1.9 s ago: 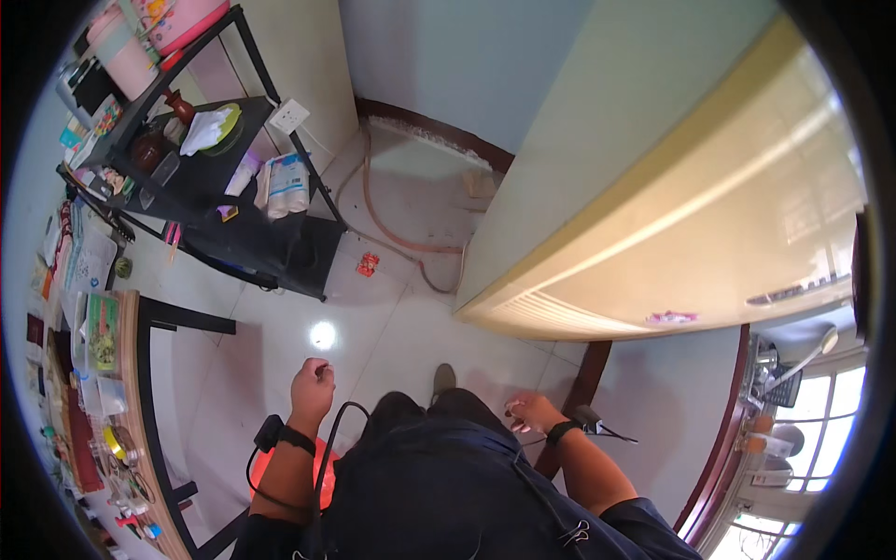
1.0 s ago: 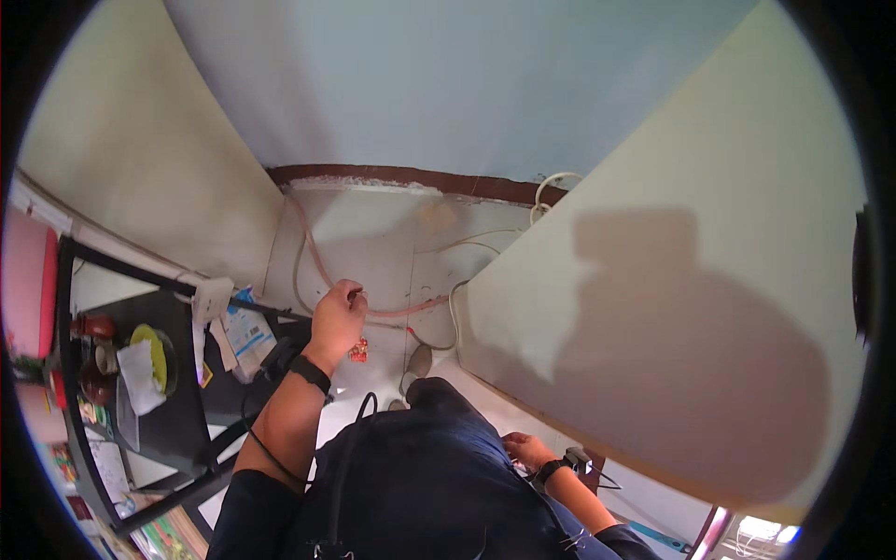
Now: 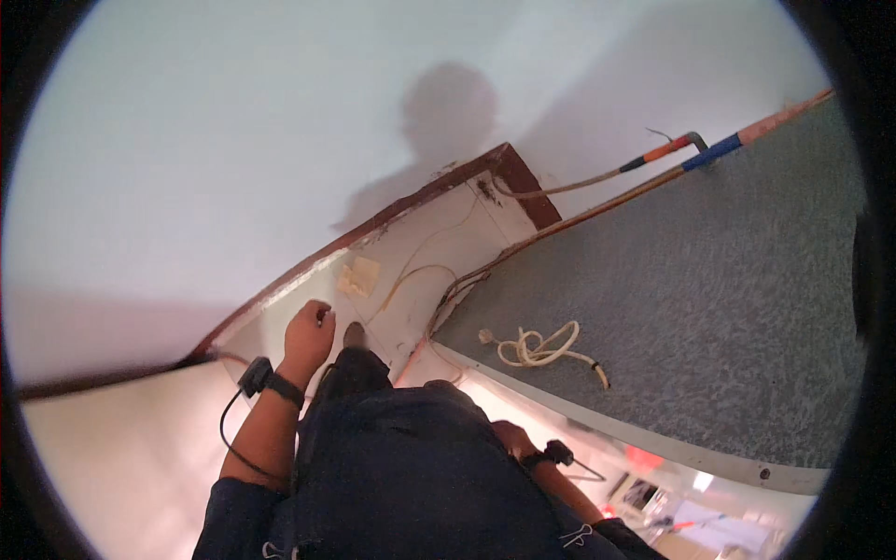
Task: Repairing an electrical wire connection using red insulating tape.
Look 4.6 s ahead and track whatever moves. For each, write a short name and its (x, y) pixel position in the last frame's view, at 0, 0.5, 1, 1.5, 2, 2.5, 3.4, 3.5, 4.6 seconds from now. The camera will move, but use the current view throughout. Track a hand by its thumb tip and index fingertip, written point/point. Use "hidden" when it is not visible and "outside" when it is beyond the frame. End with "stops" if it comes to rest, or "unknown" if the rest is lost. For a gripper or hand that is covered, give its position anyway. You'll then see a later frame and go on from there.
stained paper tissue: (358, 276) (358, 276) (358, 276) (358, 276) (358, 276) (358, 276) (355, 303) (355, 304) (375, 293)
left hand: (331, 316)/(326, 311) (307, 352)/(303, 348) (288, 337)/(283, 333) (298, 354)/(296, 356) (354, 283)/(358, 279) (359, 287)/(363, 285) (364, 291)/(362, 289) (364, 290)/(363, 289) (381, 290)/(381, 287)
right hand: (489, 436)/(484, 430) (415, 391)/(422, 385) (374, 404)/(374, 403) (321, 443)/(322, 440) (375, 345)/(377, 338) (373, 340)/(371, 338) (371, 318)/(376, 321) (372, 318)/(375, 321) (394, 284)/(390, 289)

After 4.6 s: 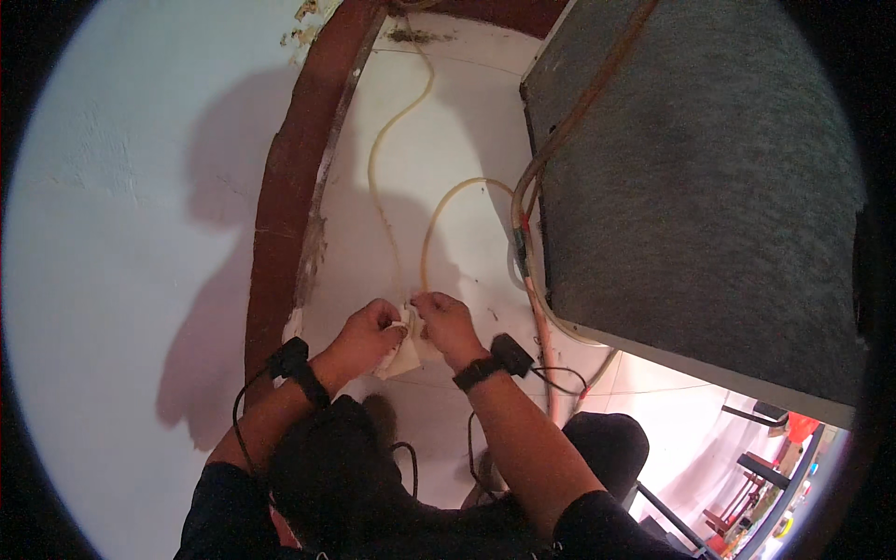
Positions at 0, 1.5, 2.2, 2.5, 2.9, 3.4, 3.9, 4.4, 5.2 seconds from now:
stained paper tissue: (400, 350) (370, 355) (367, 328) (367, 328) (367, 328) hidden hidden hidden hidden
long thin translucent tube: (372, 168) (498, 132) (462, 145) (414, 161) (402, 152) (373, 138) (415, 132) (421, 143) (416, 145)
curved yellowish tube: (440, 206) (440, 206) (440, 206) (430, 217) (433, 215) (497, 204) (514, 227) (522, 243) (527, 245)
left hand: (403, 331)/(397, 324) (379, 330)/(379, 323) (397, 283)/(404, 259) (332, 240)/(337, 237) (339, 252)/(344, 241) (514, 319)/(529, 294) (558, 333)/(560, 311) (575, 358)/(580, 339) (569, 364)/(582, 351)
right hand: (414, 298)/(414, 309) (473, 208)/(461, 223) (450, 228)/(428, 243) (430, 328)/(444, 317) (440, 341)/(449, 331) (527, 337)/(533, 328) (603, 363)/(604, 342) (604, 372)/(600, 349) (602, 356)/(583, 341)

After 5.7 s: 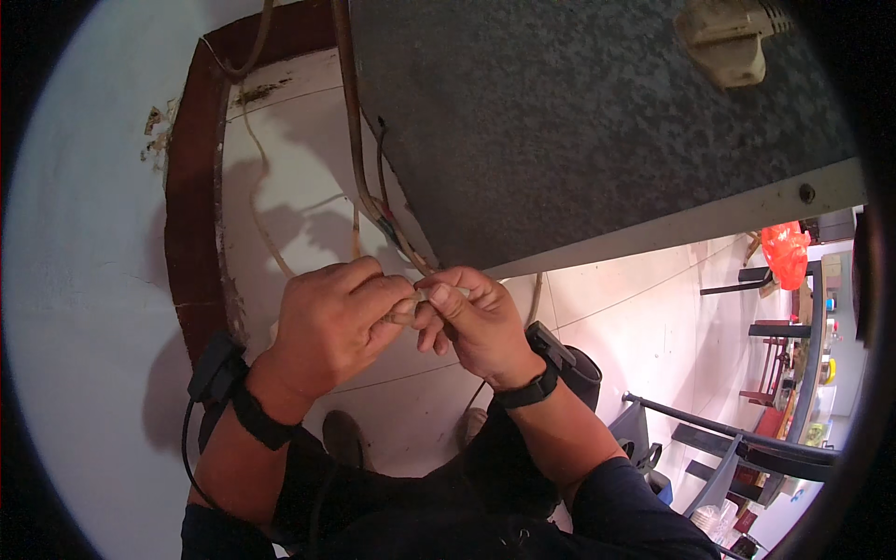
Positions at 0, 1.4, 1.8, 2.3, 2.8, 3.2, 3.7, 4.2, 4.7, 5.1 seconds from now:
short whitish tube sleeve: (445, 291) (437, 296) (434, 296) (441, 288) (444, 292) (440, 291) (436, 295) (436, 298) (443, 284) (445, 271)
right hand: (440, 288)/(418, 287) (417, 309)/(411, 287) (416, 307)/(411, 295) (425, 301)/(414, 285) (425, 302)/(416, 282) (421, 303)/(419, 279) (416, 312)/(418, 283) (415, 313)/(412, 288) (421, 300)/(415, 277) (444, 276)/(425, 264)

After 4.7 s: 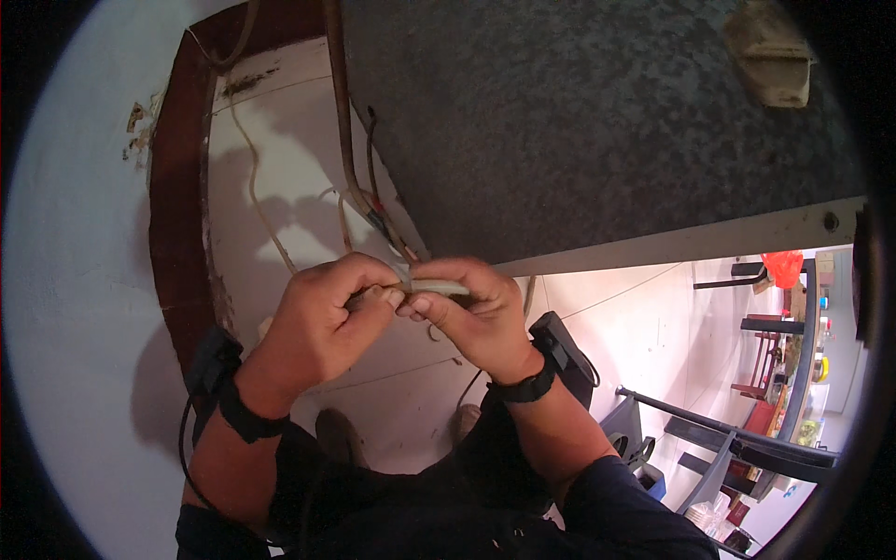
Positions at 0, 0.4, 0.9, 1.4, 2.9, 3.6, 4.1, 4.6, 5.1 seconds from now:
long thin translucent tube: (252, 182) (252, 183) (251, 185) (250, 185) (224, 208) (225, 205) (237, 189) (239, 198) (237, 198)
curved yellowish tube: (343, 220) (341, 219) (341, 221) (339, 225) (317, 235) (316, 232) (321, 215) stops
short whitish tube sleeve: (440, 287) (441, 273) (438, 276) (438, 274) (426, 277) (425, 277) (428, 272) (417, 291) (407, 293)
left hand: (392, 301)/(391, 294) (389, 299)/(388, 290) (391, 302)/(393, 293) (379, 306)/(374, 299) (373, 299)/(365, 283) (370, 296)/(362, 287) (366, 290)/(360, 271) (378, 302)/(382, 288) (379, 303)/(378, 289)
right hand: (416, 305)/(409, 280) (440, 279)/(420, 266) (428, 287)/(411, 271) (439, 282)/(420, 274) (419, 287)/(408, 273) (413, 292)/(410, 282) (425, 293)/(412, 260) (417, 305)/(403, 286) (416, 301)/(398, 295)

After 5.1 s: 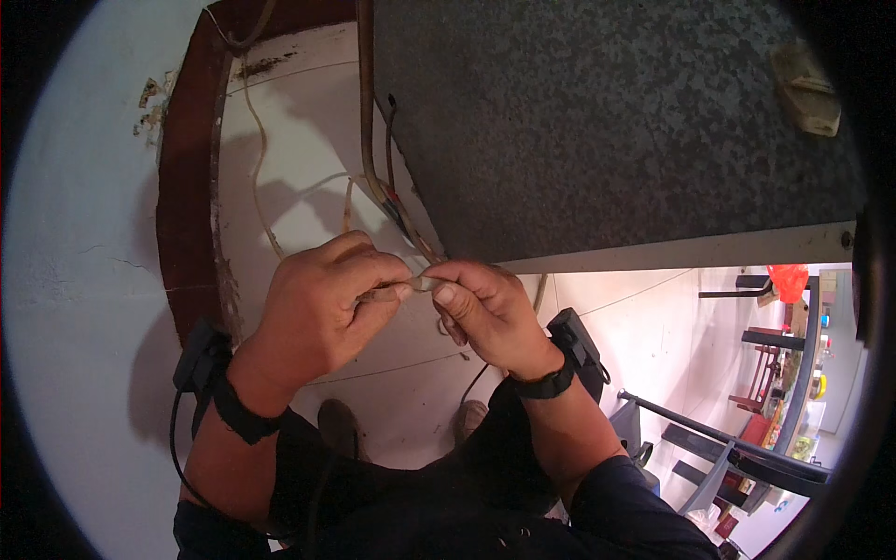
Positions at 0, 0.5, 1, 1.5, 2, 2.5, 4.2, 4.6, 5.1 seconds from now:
curved yellowish tube: (347, 204) (345, 206) (348, 206) (351, 206) (354, 212) (351, 207) (358, 214) (362, 221) (363, 221)
short whitish tube sleeve: (427, 283) (422, 288) (422, 287) (420, 285) (418, 291) (454, 280) (456, 286) (456, 296) (453, 298)
left hand: (400, 292)/(400, 277) (398, 296)/(397, 286) (396, 296)/(392, 285) (393, 289)/(387, 282) (398, 298)/(393, 298) (403, 296)/(402, 281) (400, 298)/(400, 288) (408, 310)/(408, 303) (412, 315)/(411, 307)
right hand: (437, 292)/(417, 285) (428, 297)/(417, 289) (418, 302)/(423, 280) (415, 300)/(419, 277) (421, 305)/(419, 278) (436, 295)/(429, 268) (438, 299)/(430, 273) (434, 314)/(427, 286) (432, 313)/(425, 292)

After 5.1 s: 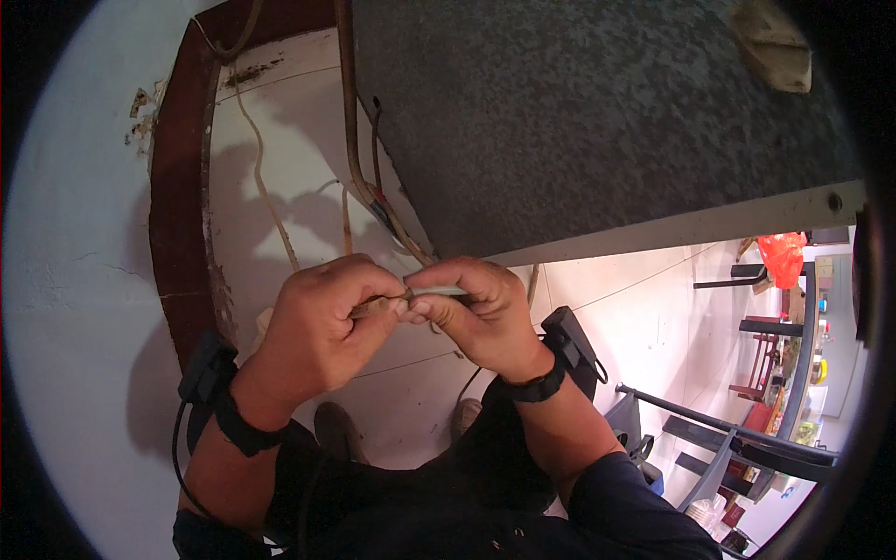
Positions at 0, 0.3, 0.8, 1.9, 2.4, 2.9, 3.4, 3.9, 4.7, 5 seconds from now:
short whitish tube sleeve: (438, 291) (442, 282) (437, 282) (431, 287) (436, 281) (437, 278) (432, 287) (432, 288) (435, 254) (432, 245)
left hand: (397, 309)/(396, 301) (391, 299)/(392, 286) (393, 298)/(393, 290) (393, 295)/(391, 293) (383, 296)/(382, 281) (383, 291)/(384, 282) (386, 297)/(386, 293) (389, 298)/(390, 294) (402, 292)/(400, 283) (401, 284)/(398, 279)
right hand: (418, 307)/(409, 286) (421, 295)/(411, 275) (421, 299)/(410, 280) (409, 303)/(402, 285) (419, 299)/(408, 273) (415, 296)/(407, 272) (408, 307)/(399, 285) (405, 307)/(397, 285) (431, 278)/(414, 260) (429, 268)/(413, 255)

